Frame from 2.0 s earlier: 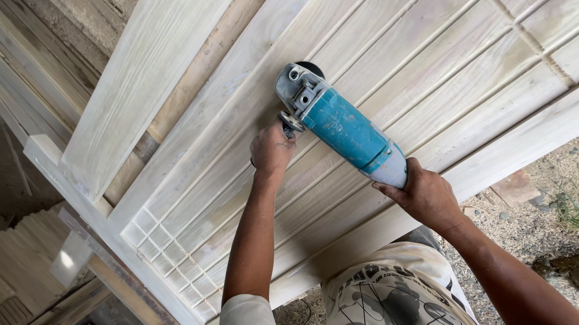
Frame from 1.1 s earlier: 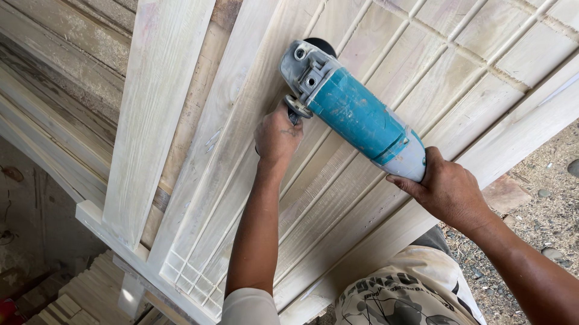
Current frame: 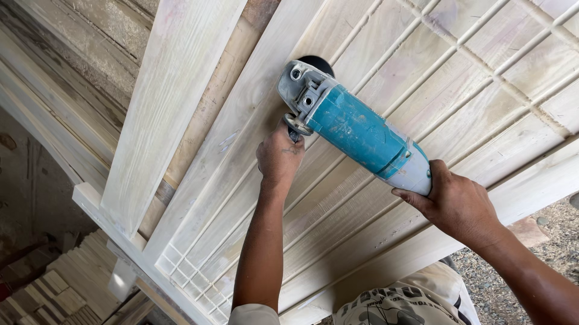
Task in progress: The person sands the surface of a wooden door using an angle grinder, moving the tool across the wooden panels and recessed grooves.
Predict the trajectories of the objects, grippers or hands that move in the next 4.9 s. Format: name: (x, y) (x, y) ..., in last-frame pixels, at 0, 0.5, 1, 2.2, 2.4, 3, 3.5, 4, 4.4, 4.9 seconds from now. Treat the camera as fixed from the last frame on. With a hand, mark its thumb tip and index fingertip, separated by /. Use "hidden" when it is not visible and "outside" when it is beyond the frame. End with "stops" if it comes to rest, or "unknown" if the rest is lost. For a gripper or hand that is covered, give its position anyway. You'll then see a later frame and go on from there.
teal and grey angle grinder: (353, 127) (387, 93) (384, 83) (382, 100) (364, 119) (322, 155) (371, 117) (368, 129) (396, 117) (343, 156)
left hand: (301, 140)/(294, 128) (325, 99)/(319, 88) (324, 84)/(315, 77) (323, 109)/(316, 100) (308, 131)/(302, 123) (282, 166)/(274, 159) (313, 123)/(304, 110) (311, 136)/(304, 125) (331, 121)/(323, 105) (293, 163)/(284, 153)
right hand: (398, 196)/(430, 173) (430, 174)/(462, 158) (431, 164)/(459, 149) (433, 176)/(462, 164) (416, 188)/(444, 175) (376, 208)/(398, 193) (414, 191)/(444, 177) (417, 199)/(445, 183) (435, 198)/(466, 186) (389, 219)/(416, 201)

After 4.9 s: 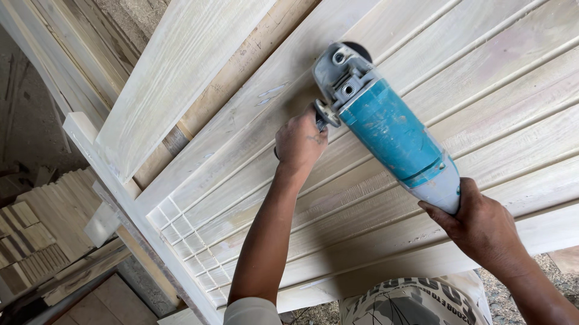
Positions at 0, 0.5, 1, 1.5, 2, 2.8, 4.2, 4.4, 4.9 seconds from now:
teal and grey angle grinder: (386, 128) (338, 151) (430, 112) (405, 120) (441, 105) (451, 109) (383, 151) (362, 164) (316, 189)
left hand: (326, 128)/(319, 115) (292, 158)/(285, 149) (358, 109)/(351, 90) (341, 122)/(333, 106) (369, 103)/(362, 85) (378, 105)/(370, 87) (323, 153)/(317, 140) (307, 166)/(299, 154) (274, 194)/(266, 186)
right hand: (424, 206)/(459, 192) (386, 215)/(410, 198) (463, 201)/(499, 195) (438, 201)/(472, 185) (473, 194)/(514, 186) (475, 201)/(514, 192) (423, 225)/(454, 211) (403, 234)/(433, 223) (362, 248)/(386, 234)

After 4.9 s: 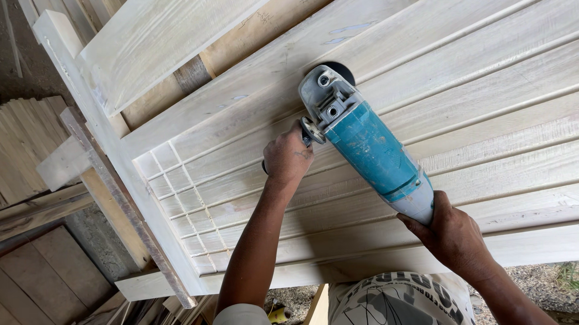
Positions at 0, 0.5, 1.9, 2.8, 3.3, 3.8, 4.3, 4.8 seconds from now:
teal and grey angle grinder: (365, 145) (360, 144) (319, 147) (431, 123) (480, 134) (371, 158) (333, 173) (403, 154)
left hand: (311, 142)/(304, 130) (307, 144)/(301, 130) (271, 153)/(264, 144) (358, 108)/(357, 95) (406, 112)/(406, 96) (313, 152)/(308, 139) (284, 172)/(279, 160) (345, 145)/(342, 129)
right hand: (402, 218)/(432, 207) (401, 217)/(427, 201) (364, 210)/(386, 197) (447, 211)/(474, 204) (480, 222)/(506, 218) (398, 232)/(424, 222) (368, 239)/(391, 224) (424, 234)/(456, 221)

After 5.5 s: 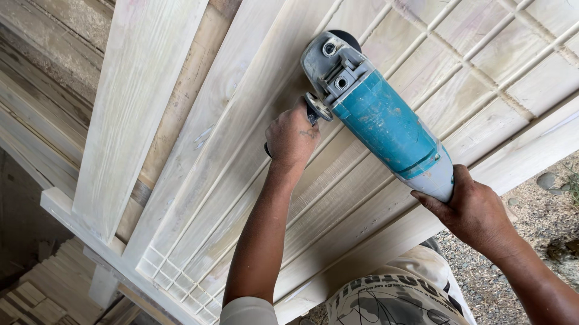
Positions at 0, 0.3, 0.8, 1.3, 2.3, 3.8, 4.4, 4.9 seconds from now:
teal and grey angle grinder: (379, 117) (397, 89) (389, 88) (384, 84) (401, 56) (346, 158) (299, 221) (347, 194)
left hand: (317, 124)/(308, 109) (330, 94)/(323, 75) (328, 88)/(322, 78) (324, 88)/(317, 79) (333, 63)/(326, 49) (292, 169)/(283, 158) (261, 232)/(253, 224) (288, 200)/(286, 193)
right hand: (417, 198)/(451, 183) (432, 181)/(464, 166) (426, 175)/(461, 149) (429, 161)/(462, 137) (442, 144)/(481, 126) (390, 227)/(422, 208) (347, 274)/(369, 252) (394, 256)/(416, 240)

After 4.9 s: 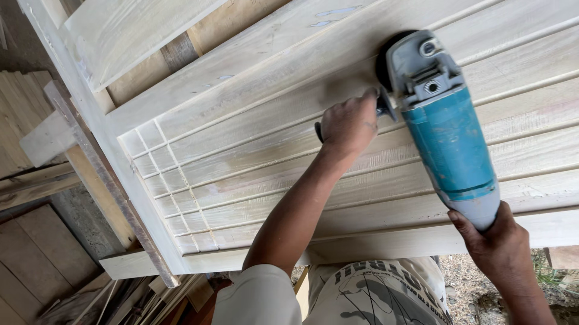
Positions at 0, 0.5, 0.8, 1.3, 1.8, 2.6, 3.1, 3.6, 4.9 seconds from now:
teal and grey angle grinder: (446, 132) (355, 155) (303, 172) (349, 157) (413, 136) (315, 163) (400, 134) (444, 125) (470, 294)
left hand: (368, 112)/(370, 103) (292, 147)/(293, 137) (258, 175)/(252, 164) (290, 152)/(288, 144) (340, 118)/(342, 114) (271, 169)/(264, 157) (326, 121)/(327, 117) (365, 118)/(363, 97) (408, 284)/(401, 271)
right hand: (456, 217)/(480, 213) (378, 227)/(401, 216) (335, 234)/(359, 222) (375, 227)/(400, 213) (426, 217)/(453, 210) (349, 226)/(374, 212) (424, 213)/(451, 203) (450, 212)/(480, 203) outside

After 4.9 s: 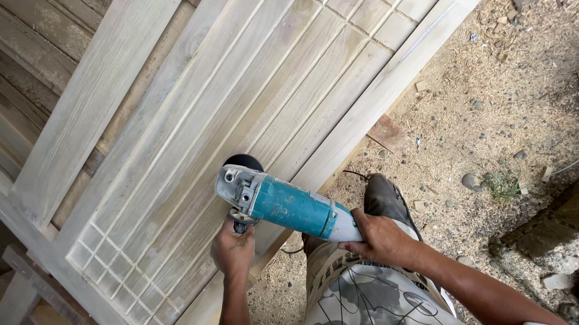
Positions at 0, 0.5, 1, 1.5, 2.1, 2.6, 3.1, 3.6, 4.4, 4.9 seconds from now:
teal and grey angle grinder: (286, 204) (320, 143) (307, 106) (281, 97) (299, 64) (323, 40) (328, 28) (323, 17) (330, 29) (340, 38)
left hand: (252, 224)/(241, 217) (276, 154)/(266, 146) (265, 123)/(257, 117) (242, 115)/(234, 109) (257, 80)/(249, 75) (278, 43)/(273, 33) (282, 25)/(278, 16) (281, 17)/(275, 8) (285, 21)/(284, 11) (295, 31)/(292, 23)
right hand: (341, 248)/(353, 223) (369, 186)/(385, 167) (350, 148)/(369, 129) (319, 133)/(338, 103) (335, 97)/(353, 71) (352, 81)/(376, 62) (356, 72)/(382, 60) (350, 58)/(378, 49) (355, 77)/(383, 67) (363, 85)/(390, 77)

